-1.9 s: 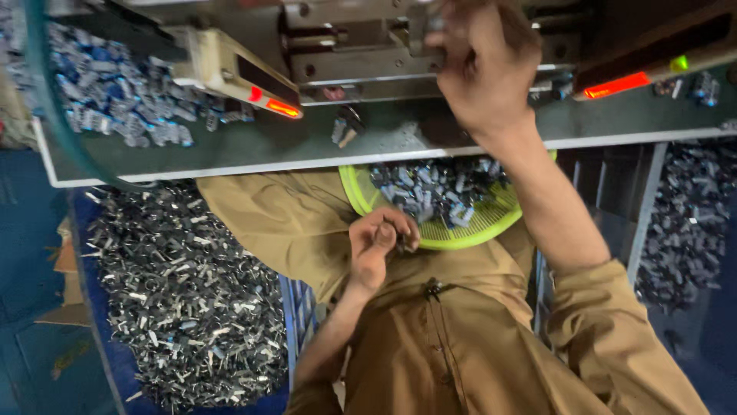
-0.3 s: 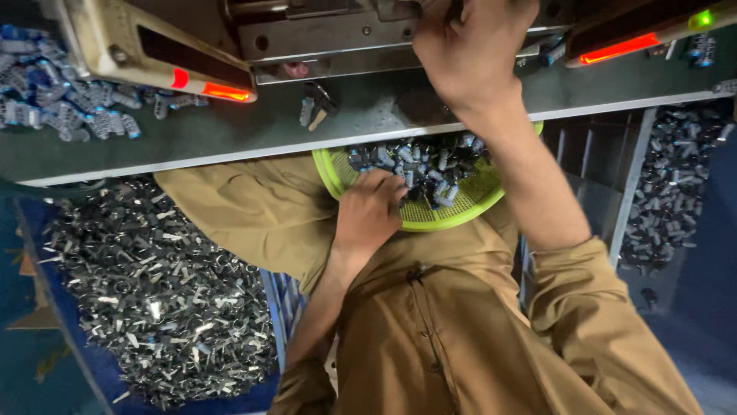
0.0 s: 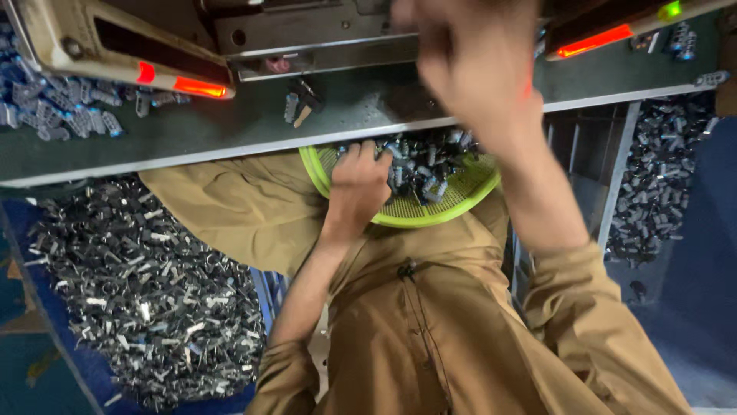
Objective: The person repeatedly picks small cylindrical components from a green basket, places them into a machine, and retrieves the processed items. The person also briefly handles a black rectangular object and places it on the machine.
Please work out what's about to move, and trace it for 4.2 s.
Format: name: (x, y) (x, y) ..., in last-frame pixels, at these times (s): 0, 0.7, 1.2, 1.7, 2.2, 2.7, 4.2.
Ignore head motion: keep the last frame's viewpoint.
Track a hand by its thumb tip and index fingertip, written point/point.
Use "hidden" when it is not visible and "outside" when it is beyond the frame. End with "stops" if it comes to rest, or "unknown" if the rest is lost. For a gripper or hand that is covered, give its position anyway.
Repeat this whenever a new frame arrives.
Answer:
small grey and blue lock cylinder: hidden (422, 194) (418, 195) (416, 177) (436, 38) outside hidden
black-headed keys: hidden (391, 192) (388, 199) (370, 222) hidden hidden hidden
left hand: (380, 176)/(384, 169) (406, 199)/(404, 179) (407, 200)/(401, 193) (384, 210)/(375, 208) (347, 202)/(371, 209) (353, 197)/(364, 205) (393, 164)/(385, 158)
right hand: (440, 55)/(412, 43) (425, 194)/(423, 183) (427, 194)/(438, 187) (419, 175)/(437, 161) (442, 36)/(456, 20) (435, 57)/(410, 40) (444, 53)/(430, 52)

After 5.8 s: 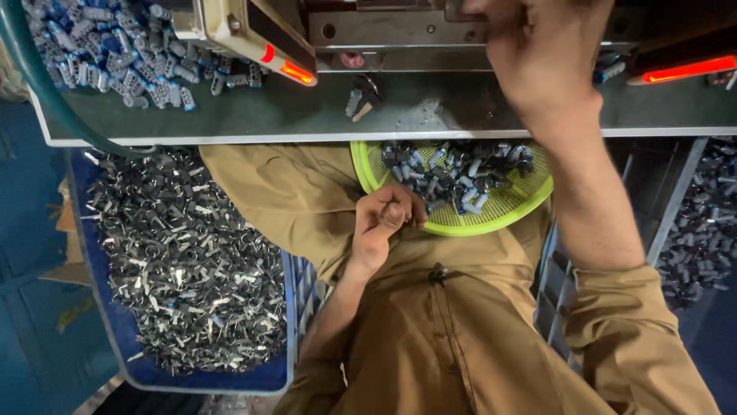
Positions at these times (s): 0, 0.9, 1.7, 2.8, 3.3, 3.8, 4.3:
left hand: (400, 211)/(407, 219) (426, 210)/(422, 202) (371, 206)/(372, 200) (318, 221)/(303, 215) (339, 175)/(307, 170) (388, 189)/(372, 173) (389, 186)/(380, 173)
right hand: outside/(479, 5) (450, 198)/(471, 193) (546, 31)/(533, 20) (406, 170)/(393, 135) (406, 177)/(404, 141) (422, 163)/(445, 139) (383, 144)/(404, 133)

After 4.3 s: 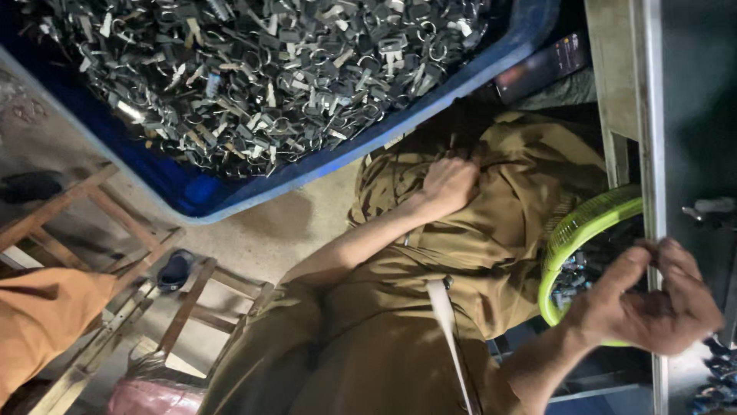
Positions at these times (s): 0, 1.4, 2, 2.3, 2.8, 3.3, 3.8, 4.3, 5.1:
small grey and blue lock cylinder: hidden hidden (573, 268) (582, 289) (680, 314) hidden hidden hidden hidden
small grey and blue lock cylinder: hidden hidden hidden hidden hidden hidden (592, 292) (655, 330) outside
black-headed keys: hidden hidden hidden (565, 278) (596, 282) hidden hidden hidden hidden
left hand: (471, 178)/(477, 158) (516, 108)/(551, 75) (586, 271)/(612, 264) (578, 287)/(608, 295) (591, 284)/(607, 283) (637, 285)/(621, 277) (609, 305)/(647, 308) (640, 313)/(676, 295) (452, 317)/(459, 309)
right hand: (649, 250)/(676, 271) (547, 269)/(558, 264) (557, 255)/(575, 250) (560, 278)/(573, 276) (676, 311)/(701, 335) outside (581, 296)/(614, 306) (707, 361)/(688, 349) (614, 337)/(633, 341)

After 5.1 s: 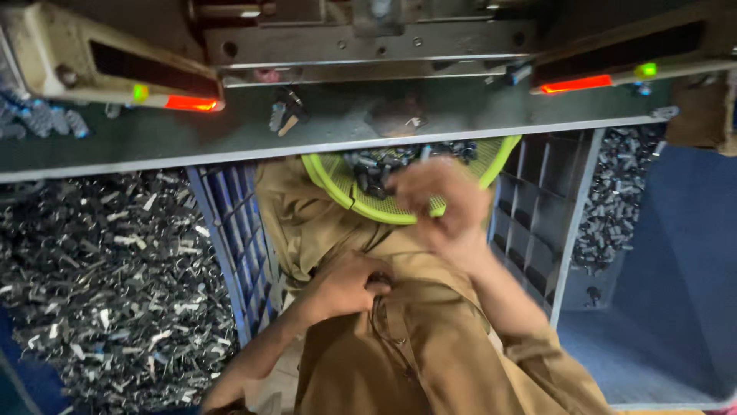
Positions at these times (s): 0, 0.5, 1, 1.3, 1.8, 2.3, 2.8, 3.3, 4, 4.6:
left hand: (386, 290)/(390, 276) (397, 252)/(393, 223) (303, 198)/(300, 187) (290, 145)/(272, 145) (302, 148)/(277, 136) (307, 145)/(274, 128) (311, 145)/(281, 120) (307, 140)/(278, 112) (300, 110)/(263, 92) (304, 119)/(270, 103)
right hand: (410, 193)/(406, 188) (402, 236)/(405, 227) (404, 224)/(398, 215) (387, 202)/(388, 193) (378, 200)/(383, 192) (378, 201)/(383, 193) stops

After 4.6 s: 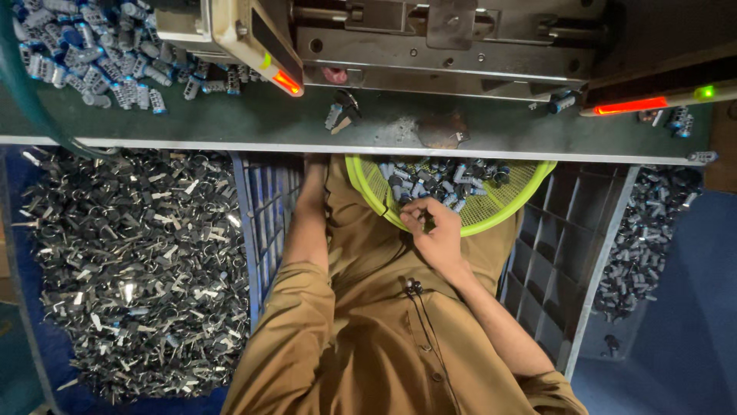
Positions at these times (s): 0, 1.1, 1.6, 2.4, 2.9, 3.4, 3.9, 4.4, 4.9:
black smartphone: hidden hidden (292, 202) (430, 189) (427, 191) (449, 153) (445, 141) (444, 139) (450, 136)
left hand: (343, 132)/(313, 114) (339, 133)/(298, 117) (325, 212)/(264, 173) (430, 211)/(434, 156) (436, 198)/(469, 179) (451, 167)/(490, 146) (453, 163)/(492, 127) (453, 162)/(494, 123) (448, 166)/(489, 146)
right hand: (405, 215)/(408, 210) (405, 214)/(407, 210) (389, 222)/(395, 209) (431, 202)/(435, 176) (441, 196)/(449, 168) (481, 198)/(479, 146) (470, 188)/(477, 141) (463, 187)/(471, 145) (476, 181)/(477, 145)

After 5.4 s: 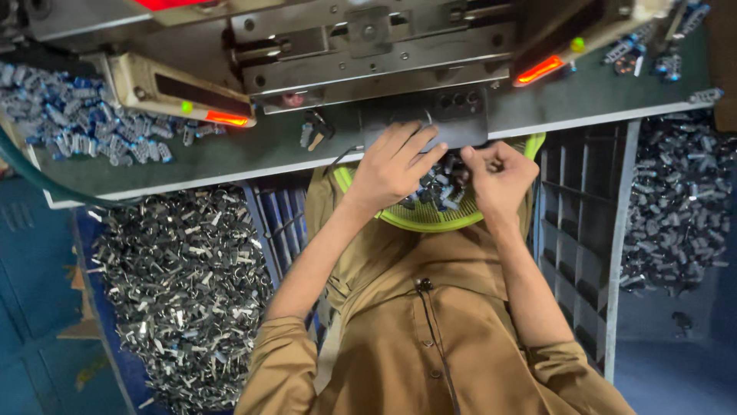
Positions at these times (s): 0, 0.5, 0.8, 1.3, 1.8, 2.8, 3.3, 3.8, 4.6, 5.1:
small grey and blue lock cylinder: hidden hidden hidden (448, 204) (422, 212) (443, 199) hidden hidden hidden hidden
small grey and blue lock cylinder: hidden hidden hidden hidden hidden hidden hidden hidden (418, 197) (417, 8)
black-headed keys: hidden hidden hidden hidden (404, 214) (392, 234) hidden hidden hidden hidden
left hand: (426, 168)/(438, 144) (358, 157)/(359, 148) (359, 156)/(360, 142) (392, 272)/(397, 262) (397, 222)/(398, 198) (409, 223)/(405, 215) (363, 230)/(378, 233) (366, 225)/(381, 224) (379, 234)/(372, 231) (350, 304)/(422, 334)
right hand: (466, 148)/(472, 157) (458, 142)/(478, 142) (461, 142)/(479, 143) (430, 199)/(430, 191) (421, 215)/(415, 202) (438, 197)/(457, 192) (433, 24)/(415, 30) (427, 41)/(430, 48) (417, 196)/(437, 183) (451, 30)/(428, 11)

